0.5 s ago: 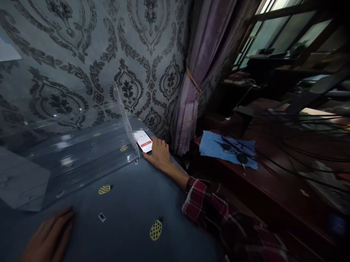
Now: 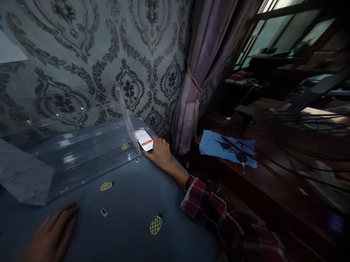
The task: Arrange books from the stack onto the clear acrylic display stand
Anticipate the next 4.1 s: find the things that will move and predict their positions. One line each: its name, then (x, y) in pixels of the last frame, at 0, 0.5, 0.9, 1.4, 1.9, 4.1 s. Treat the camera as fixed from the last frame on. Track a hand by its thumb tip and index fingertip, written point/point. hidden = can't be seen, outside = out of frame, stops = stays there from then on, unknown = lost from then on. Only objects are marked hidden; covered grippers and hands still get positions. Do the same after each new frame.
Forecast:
left hand: (74, 223)/(79, 209) (75, 223)/(79, 209) (59, 221)/(66, 208) outside outside outside
right hand: (145, 151)/(152, 138) (145, 150)/(153, 137) (155, 154)/(152, 157) (117, 188)/(118, 197) (106, 200)/(104, 210) (104, 202)/(105, 209)

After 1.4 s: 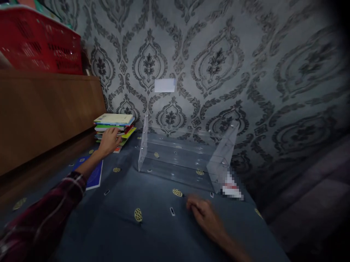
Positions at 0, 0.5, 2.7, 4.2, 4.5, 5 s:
cream paperback book: (115, 118) (115, 118) (115, 118) (110, 119) (110, 121) (106, 126)
dark blue thin book: (92, 172) (92, 172) (94, 161) stops
left hand: (120, 137)/(121, 133) (106, 141)/(103, 133) (82, 156)/(72, 155) (117, 127)/(115, 125) (113, 133)/(112, 125) (101, 137)/(108, 128)
right hand: (191, 205)/(189, 212) (175, 205)/(171, 211) stops

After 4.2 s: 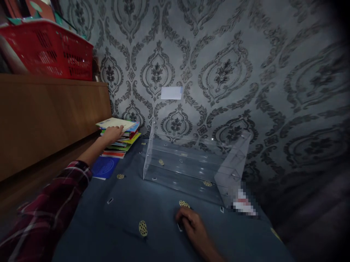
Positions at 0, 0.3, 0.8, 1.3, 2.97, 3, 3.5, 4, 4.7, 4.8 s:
cream paperback book: (116, 124) (116, 125) (112, 130) (111, 133) (108, 161) (108, 162) (108, 162) (115, 187) (120, 205) (120, 215)
left hand: (123, 132)/(121, 130) (118, 137)/(118, 130) (107, 141)/(113, 132) (109, 146)/(117, 136) (105, 160)/(99, 148) (105, 160)/(99, 150) (104, 157)/(98, 156) (107, 182)/(107, 177) (117, 182)/(119, 174) (118, 187)/(122, 178)
right hand: (181, 219)/(178, 224) (182, 219)/(178, 224) (182, 219)/(178, 224) (181, 218)/(178, 224) (181, 219)/(177, 224) (181, 220)/(177, 224) (182, 220)/(176, 224) (182, 219)/(176, 224) (180, 217)/(173, 222) (175, 215)/(169, 213)

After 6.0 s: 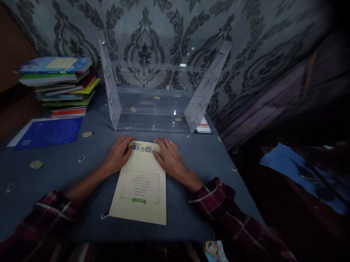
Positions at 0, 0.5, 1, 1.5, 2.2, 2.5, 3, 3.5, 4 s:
cream paperback book: (141, 180) (141, 180) (144, 181) (164, 166) (164, 180) (170, 171) (167, 171) stops
left hand: (131, 145)/(136, 141) (134, 146)/(138, 143) (140, 144)/(141, 143) (150, 148)/(153, 146) (152, 179)/(151, 163) (161, 174)/(160, 159) (160, 146)/(161, 139) (161, 146)/(161, 140) (168, 149)/(173, 144)
right hand: (154, 150)/(152, 140) (154, 144)/(151, 139) (162, 150)/(156, 142) (173, 152)/(168, 145) (181, 181)/(175, 167) (185, 173)/(178, 160) (171, 157)/(164, 150) (179, 149)/(173, 139) (185, 141)/(177, 135)

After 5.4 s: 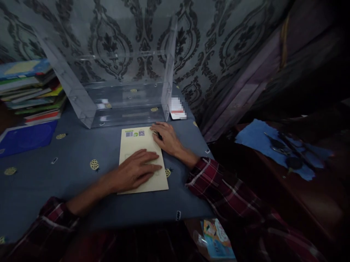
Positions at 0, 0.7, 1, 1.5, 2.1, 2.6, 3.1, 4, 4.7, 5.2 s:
left hand: (150, 170)/(160, 167) (123, 140)/(124, 128) (123, 140)/(129, 134) (123, 139)/(128, 133) (124, 139)/(130, 134) (125, 140)/(131, 134) (124, 141)/(131, 136) (125, 143)/(132, 141) unknown
right hand: (153, 135)/(148, 130) (136, 142)/(129, 134) (146, 147)/(140, 138) (148, 184)/(147, 161) (151, 186)/(151, 162) (155, 180)/(152, 163) (155, 155)/(152, 146) (156, 136)/(149, 130) (155, 137)/(149, 130) (158, 135)/(150, 129)

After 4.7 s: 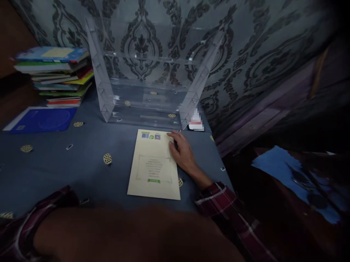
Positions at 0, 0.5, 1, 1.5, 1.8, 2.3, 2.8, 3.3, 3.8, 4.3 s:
cream paperback book: (154, 163) (154, 163) (154, 164) (154, 165) (153, 165) (155, 164) (153, 163) (144, 154) stops
right hand: (170, 143)/(165, 135) (174, 142)/(167, 134) (174, 143)/(167, 133) (173, 142)/(166, 134) (173, 143)/(165, 138) (174, 145)/(166, 142) (169, 143)/(164, 136) (177, 174)/(173, 169) (178, 145)/(170, 140) (172, 155)/(168, 145)

